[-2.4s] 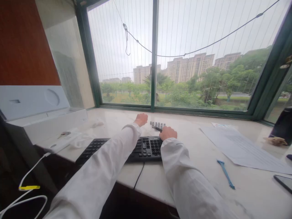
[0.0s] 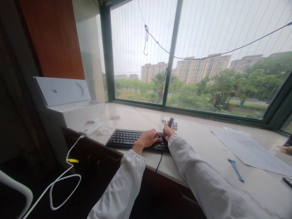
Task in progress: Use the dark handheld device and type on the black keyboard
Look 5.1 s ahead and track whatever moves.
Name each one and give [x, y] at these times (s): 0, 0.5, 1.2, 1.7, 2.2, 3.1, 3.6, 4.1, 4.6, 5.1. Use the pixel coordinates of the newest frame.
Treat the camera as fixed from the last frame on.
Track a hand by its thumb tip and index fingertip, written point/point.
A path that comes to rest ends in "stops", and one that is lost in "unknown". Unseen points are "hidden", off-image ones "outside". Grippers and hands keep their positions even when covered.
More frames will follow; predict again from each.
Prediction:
dark handheld keycap puller: [170, 123] [163, 122] [159, 126] [160, 126] [160, 126] [171, 119] [162, 126] [162, 126] [165, 125] [176, 126]
left hand: [162, 140]/[160, 137] [160, 139]/[158, 137] [160, 139]/[157, 137] [159, 139]/[156, 138] [159, 139]/[157, 137] [158, 131]/[155, 131] [157, 131]/[155, 130] [157, 132]/[156, 125] [158, 132]/[157, 126] [156, 130]/[156, 124]
right hand: [164, 120]/[164, 125] [157, 122]/[160, 128] [153, 126]/[157, 133] [153, 126]/[156, 134] [153, 126]/[156, 134] [164, 121]/[166, 127] [158, 130]/[160, 131] [158, 130]/[163, 133] [163, 128]/[164, 130] [178, 130]/[181, 130]

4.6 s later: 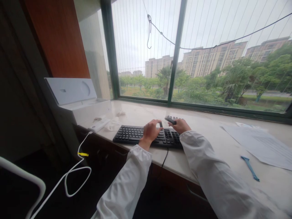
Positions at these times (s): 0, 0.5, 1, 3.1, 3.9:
dark handheld keycap puller: [171, 120] [183, 122] [181, 124] [179, 123] [189, 112]
long black keycap: [161, 125] [159, 122] [166, 120] hidden hidden
left hand: [163, 128]/[162, 122] [161, 126]/[161, 120] [168, 122]/[167, 119] [168, 120]/[168, 116] [175, 142]/[172, 138]
right hand: [168, 124]/[170, 126] [185, 126]/[187, 126] [185, 129]/[187, 128] [183, 127]/[185, 126] [182, 110]/[183, 119]

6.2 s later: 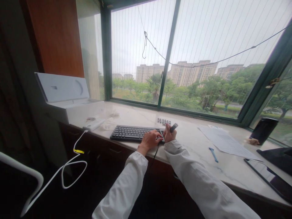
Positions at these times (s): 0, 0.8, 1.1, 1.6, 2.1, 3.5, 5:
dark handheld keycap puller: [173, 128] [165, 132] [166, 132] [174, 126] [172, 126] [183, 120] [166, 122]
small black keycap: hidden [158, 133] [160, 132] [161, 121] hidden hidden hidden
left hand: [162, 139]/[161, 137] [160, 135]/[161, 132] [162, 135]/[162, 132] [162, 123]/[161, 122] [161, 124]/[161, 123] [161, 137]/[158, 134] [161, 139]/[158, 136]
right hand: [167, 124]/[166, 131] [164, 135]/[161, 135] [164, 134]/[163, 134] [175, 128]/[175, 130] [175, 128]/[174, 130] [176, 118]/[175, 124] [160, 119]/[162, 125]

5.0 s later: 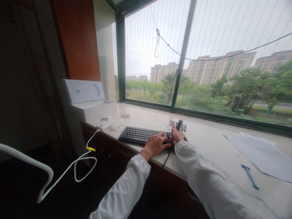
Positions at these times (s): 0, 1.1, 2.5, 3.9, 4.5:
dark handheld keycap puller: [179, 126] hidden [179, 125] [171, 133] [173, 132]
left hand: [171, 146]/[168, 141] [171, 145]/[169, 141] [171, 145]/[169, 142] [167, 139]/[166, 137] [169, 140]/[165, 137]

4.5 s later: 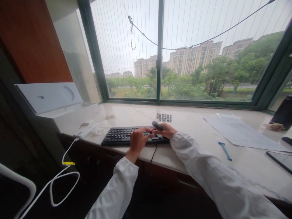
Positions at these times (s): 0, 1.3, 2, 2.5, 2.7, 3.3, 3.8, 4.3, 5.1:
dark handheld keycap puller: [157, 126] [170, 120] [170, 121] [170, 121] [169, 121] [169, 121] [170, 119] [178, 114] [168, 121]
small black keycap: [151, 132] [156, 118] [157, 118] [158, 118] [158, 118] [158, 118] hidden hidden hidden
left hand: [155, 135]/[150, 132] [157, 119]/[156, 118] [157, 120]/[157, 118] [158, 117]/[157, 117] [158, 117]/[157, 117] [158, 118]/[158, 118] [157, 116]/[157, 116] [159, 138]/[156, 135] [158, 139]/[156, 138]
right hand: [153, 133]/[151, 133] [174, 123]/[175, 124] [174, 124]/[175, 125] [174, 125]/[174, 125] [174, 125]/[174, 125] [173, 125]/[174, 125] [172, 122]/[173, 124] [170, 112]/[168, 119] [161, 118]/[162, 125]

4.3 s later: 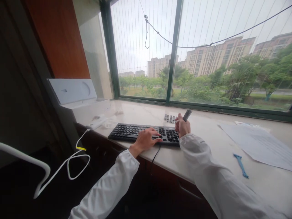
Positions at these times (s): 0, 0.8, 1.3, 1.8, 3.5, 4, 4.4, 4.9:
dark handheld keycap puller: [186, 116] [174, 122] [173, 121] hidden hidden [163, 134] [164, 131] [169, 126]
left hand: [163, 139]/[160, 135] [162, 139]/[161, 138] [161, 140]/[160, 138] [161, 139]/[160, 138] [157, 135]/[156, 133] stops
right hand: [178, 113]/[175, 120] [168, 119]/[167, 126] [166, 118]/[164, 124] unknown

